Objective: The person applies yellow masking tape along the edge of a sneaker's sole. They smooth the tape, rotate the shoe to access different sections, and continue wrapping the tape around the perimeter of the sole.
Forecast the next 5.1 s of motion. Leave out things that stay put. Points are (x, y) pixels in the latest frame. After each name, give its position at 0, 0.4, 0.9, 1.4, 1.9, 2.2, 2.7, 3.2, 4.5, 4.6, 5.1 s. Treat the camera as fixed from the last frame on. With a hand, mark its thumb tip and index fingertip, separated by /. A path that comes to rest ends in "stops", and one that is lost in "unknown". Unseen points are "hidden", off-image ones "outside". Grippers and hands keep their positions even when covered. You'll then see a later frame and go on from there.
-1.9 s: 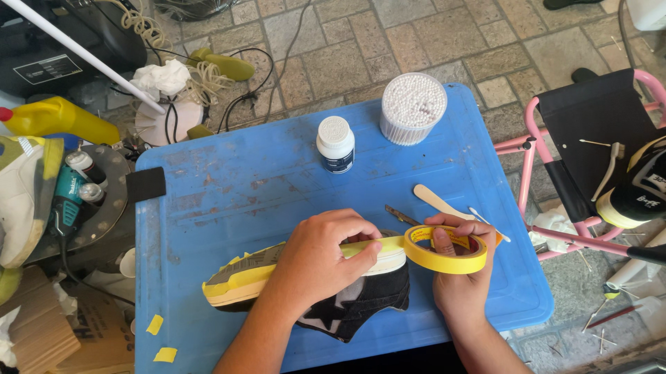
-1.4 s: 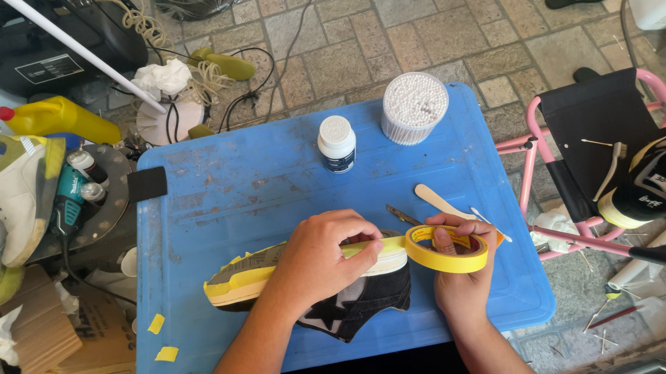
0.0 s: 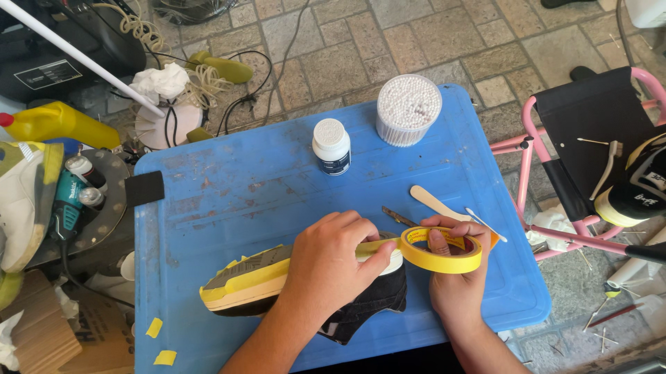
left hand: (392, 247)/(372, 245) (392, 248)/(371, 245) (394, 249)/(372, 245) (390, 246)/(372, 243) (393, 248)/(372, 243) (394, 252)/(369, 247) (377, 257)/(366, 246) (268, 269)/(273, 251) (390, 261)/(381, 241) stops

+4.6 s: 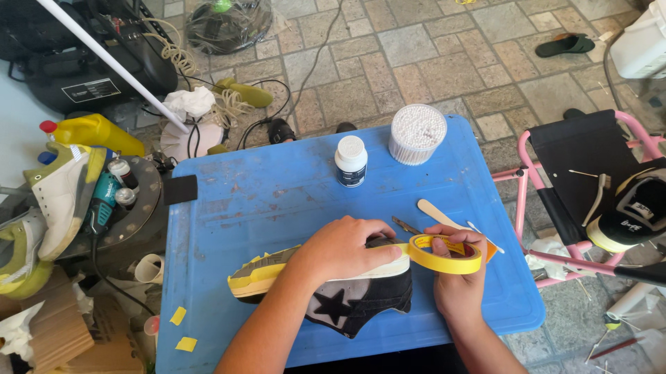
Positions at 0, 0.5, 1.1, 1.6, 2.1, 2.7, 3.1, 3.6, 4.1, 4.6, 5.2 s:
black sneaker with star logo and white sole: (335, 289) (337, 289) (337, 294) (353, 333) outside outside outside outside outside outside outside
roll of yellow masking tape: (444, 255) (445, 253) (446, 253) (460, 268) (431, 289) (415, 314) (421, 315) (424, 318) (428, 316) (429, 315) (430, 311)
left hand: (398, 253)/(390, 241) (399, 253)/(390, 241) (396, 304)/(392, 239) (400, 333)/(396, 261) outside/(397, 304) outside/(394, 313) outside/(400, 321) outside/(404, 321) outside/(405, 324) outside/(404, 326) outside/(407, 324)
right hand: (437, 242)/(453, 237) (438, 240)/(454, 237) (439, 240)/(455, 236) (450, 249)/(448, 235) (435, 273)/(424, 259) (418, 285)/(410, 276) (421, 282)/(417, 272) (426, 287)/(424, 274) (430, 286)/(426, 274) (431, 284)/(424, 275) (432, 281)/(424, 272)

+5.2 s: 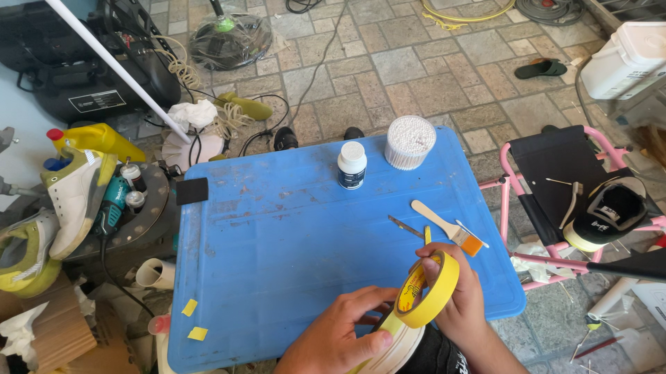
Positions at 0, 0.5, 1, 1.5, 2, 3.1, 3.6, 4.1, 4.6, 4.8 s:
left hand: (388, 336)/(406, 298) (390, 336)/(408, 298) (392, 337)/(407, 301) (393, 336)/(410, 298) (394, 330)/(409, 298) (399, 325)/(408, 301) (397, 327)/(407, 305) (393, 325)/(406, 309) stops

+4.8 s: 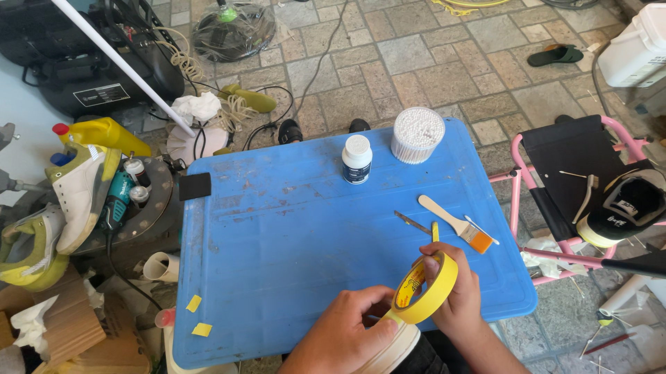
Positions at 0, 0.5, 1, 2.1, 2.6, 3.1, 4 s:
black sneaker with star logo and white sole: (407, 350) (384, 351) (360, 361) (355, 347) (363, 342) stops
roll of yellow masking tape: (425, 287) (422, 293) (410, 297) (397, 289) (405, 287) (412, 283) (413, 282)
left hand: (395, 324)/(404, 310) (373, 320)/(392, 306) (358, 330)/(384, 308) (331, 321)/(366, 304) (350, 310)/(371, 304) (357, 310)/(359, 313) (347, 316)/(371, 310)
right hand: (427, 259)/(426, 250) (433, 266)/(430, 257) (430, 281)/(418, 269) (425, 289)/(412, 270) (434, 283)/(421, 264) (439, 276)/(425, 258) (440, 274)/(426, 258)

